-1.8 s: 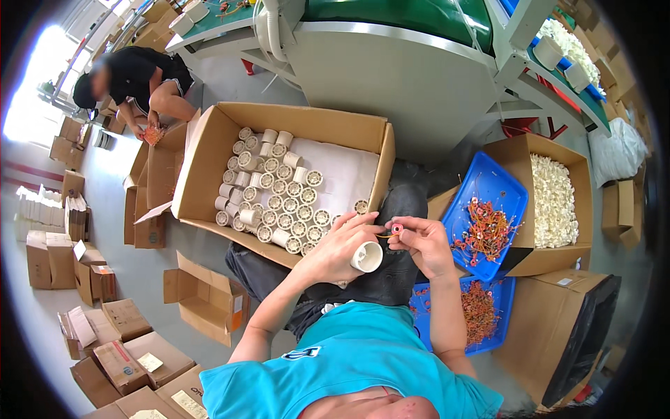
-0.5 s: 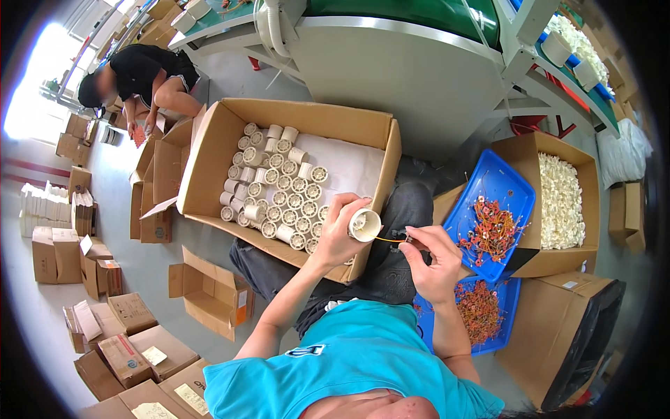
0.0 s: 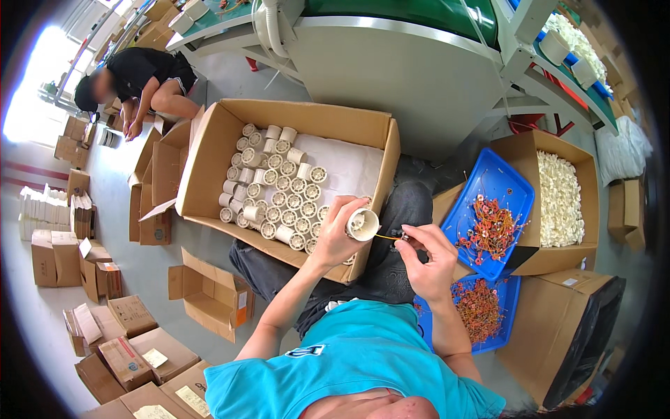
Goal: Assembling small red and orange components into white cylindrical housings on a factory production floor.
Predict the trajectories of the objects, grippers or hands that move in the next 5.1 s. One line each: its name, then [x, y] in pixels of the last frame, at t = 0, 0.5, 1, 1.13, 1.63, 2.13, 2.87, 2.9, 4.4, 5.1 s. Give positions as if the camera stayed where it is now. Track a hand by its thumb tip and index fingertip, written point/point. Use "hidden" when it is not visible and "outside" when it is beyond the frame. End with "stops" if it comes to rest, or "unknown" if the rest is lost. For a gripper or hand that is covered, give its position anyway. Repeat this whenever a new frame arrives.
white cylindrical housing: [362, 225] [364, 228] [374, 232] [374, 232] [378, 241] [382, 244] outside outside hidden hidden
white cylindrical housing: [318, 174] [318, 174] [318, 174] [318, 174] [318, 174] [318, 174] [318, 174] [318, 174] [327, 169] [363, 214]
red component with orange wires: [403, 237] [397, 233] [382, 234] [376, 232] hidden hidden hidden hidden hidden hidden
left hand: [369, 230]/[366, 199] [372, 231]/[370, 201] [386, 234]/[383, 216] [387, 236]/[384, 216] [388, 242]/[388, 224] [387, 246]/[393, 228] [380, 11]/outside outside [328, 179]/[326, 162] [370, 228]/[370, 205]
right hand: [399, 242]/[404, 228] [392, 238]/[397, 226] [375, 235]/[376, 224] [378, 236]/[377, 224] [380, 243]/[380, 232] [380, 244]/[380, 234] [458, 224]/[466, 208] [462, 228]/[471, 213] [518, 243]/[525, 233] [506, 238]/[506, 227]

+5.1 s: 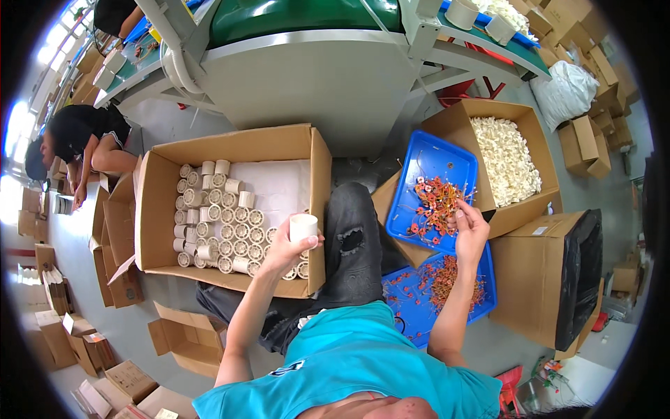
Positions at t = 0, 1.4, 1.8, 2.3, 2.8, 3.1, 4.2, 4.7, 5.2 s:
white cylindrical housing: [304, 228] [307, 238] [311, 239] [325, 243] [329, 249] [328, 248] [325, 254] [326, 251] [325, 248]
red component with orange wires: [460, 206] [355, 243] [349, 240] [332, 241] hidden hidden hidden hidden hidden
left hand: [315, 239]/[311, 217] [322, 243]/[304, 216] [323, 244]/[308, 219] [335, 242]/[330, 223] [340, 246]/[337, 227] [340, 244]/[337, 226] [335, 253]/[334, 232] [334, 251]/[332, 229] [325, 249]/[330, 227]
right hand: [456, 212]/[454, 201] [357, 247]/[356, 235] [353, 245]/[351, 231] [329, 246]/[328, 235] [329, 251]/[330, 238] [332, 249]/[331, 236] [329, 253]/[324, 244] [329, 249]/[325, 241] [326, 247]/[322, 238]

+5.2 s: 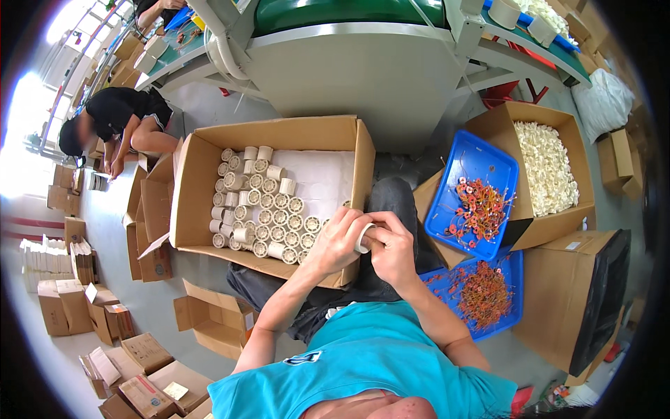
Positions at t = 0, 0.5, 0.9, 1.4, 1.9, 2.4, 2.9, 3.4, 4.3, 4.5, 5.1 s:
white cylindrical housing: [363, 238] [359, 228] [275, 24] hidden hidden hidden hidden hidden hidden hidden hidden
white cylindrical housing: [347, 204] [347, 204] [347, 204] [347, 204] [347, 204] [340, 200] [318, 234] [332, 257] [333, 237] [332, 237] [343, 242]
red component with orange wires: hidden hidden hidden hidden [464, 199] [416, 225] [383, 226] [382, 237] [383, 233] [383, 234] [364, 243]
left hand: [363, 240]/[370, 218] [371, 230]/[364, 205] [299, 33]/[276, 16] outside [348, 221]/[356, 197] [352, 209]/[343, 192] [332, 258]/[339, 219] [349, 285]/[357, 256] [367, 245]/[356, 218] [368, 245]/[357, 219] [367, 243]/[364, 224]
right hand: [363, 238]/[361, 229] [366, 230]/[363, 217] [469, 201]/[472, 188] [461, 219]/[463, 215] [466, 207]/[471, 195] [407, 230]/[410, 220] [382, 232]/[380, 217] [384, 243]/[378, 229] [383, 238]/[384, 221] [384, 236]/[383, 221] [359, 246]/[357, 234]

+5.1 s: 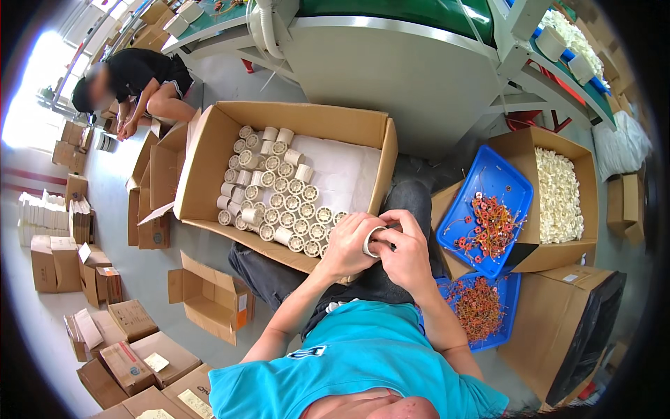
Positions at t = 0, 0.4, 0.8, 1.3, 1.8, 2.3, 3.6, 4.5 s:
white cylindrical housing: [374, 242] [375, 241] [378, 238] [377, 241] [377, 239] [383, 228] hidden outside
white cylindrical housing: [310, 193] [310, 193] [310, 193] [310, 193] [310, 193] [310, 193] [310, 193] [304, 172]
left hand: [381, 243]/[382, 224] [384, 242]/[383, 225] [383, 242]/[386, 222] [380, 242]/[386, 222] [380, 241]/[386, 223] [390, 232]/[392, 213] outside [325, 198]/[320, 182]
right hand: [374, 245]/[374, 233] [375, 245]/[375, 233] [377, 240]/[376, 229] [375, 241]/[375, 232] [374, 239]/[375, 228] [381, 228]/[383, 220] [466, 238]/[470, 231] [489, 226]/[492, 215]

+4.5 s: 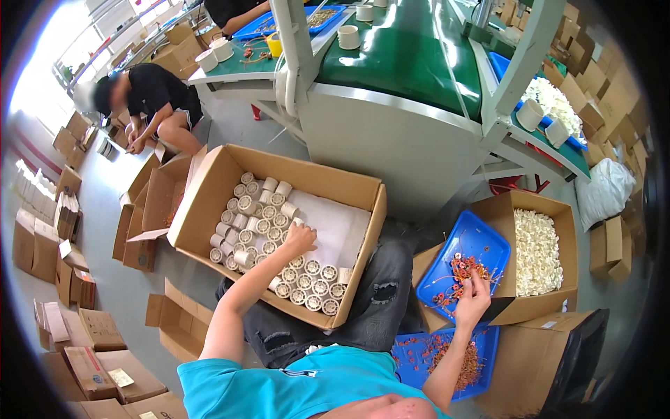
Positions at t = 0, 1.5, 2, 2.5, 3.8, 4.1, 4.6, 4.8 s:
white cylindrical housing: [298, 224] [336, 273] [342, 276] [354, 281] [358, 285] [359, 287] [364, 266] [359, 158]
red component with orange wires: [469, 274] [410, 271] [375, 285] [359, 283] hidden hidden [364, 265] hidden
left hand: [314, 251]/[311, 235] [353, 278]/[345, 258] [353, 273]/[343, 257] [357, 286]/[358, 261] [360, 287]/[365, 270] [360, 287]/[364, 271] [372, 267]/[372, 248] [373, 172]/[355, 141]
right hand: [466, 282]/[470, 273] [403, 276]/[410, 264] [370, 291]/[376, 278] [356, 288]/[362, 280] [358, 287]/[357, 277] [359, 287]/[357, 279] [370, 272]/[372, 259] [397, 275]/[403, 260]

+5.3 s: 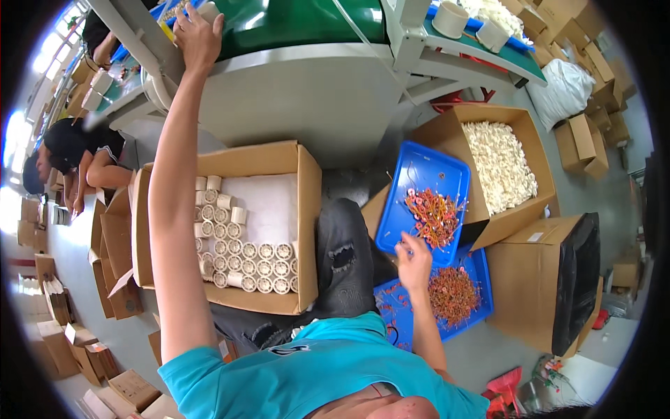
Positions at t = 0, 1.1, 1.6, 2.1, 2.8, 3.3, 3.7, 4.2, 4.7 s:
white cylindrical housing: [239, 216] [230, 204] [264, 239] [294, 286] [284, 277] [293, 278] [291, 278] [299, 278] [298, 281]
red component with orange wires: hidden [442, 214] [351, 234] [338, 250] [362, 240] [321, 258] [316, 264] [310, 274] hidden
left hand: [219, 17]/[186, 7] [251, 213]/[248, 207] [246, 234]/[268, 222] [316, 294]/[315, 273] [315, 278]/[291, 256] [323, 281]/[301, 256] [320, 282]/[300, 258] [319, 276]/[309, 257] [321, 277]/[309, 259]
right hand: [397, 247]/[402, 235] [441, 219]/[443, 211] [354, 241]/[349, 228] [343, 254]/[334, 245] [358, 244]/[361, 233] [323, 260]/[322, 253] [321, 264]/[318, 258] [306, 279]/[303, 267] [309, 279]/[305, 270]

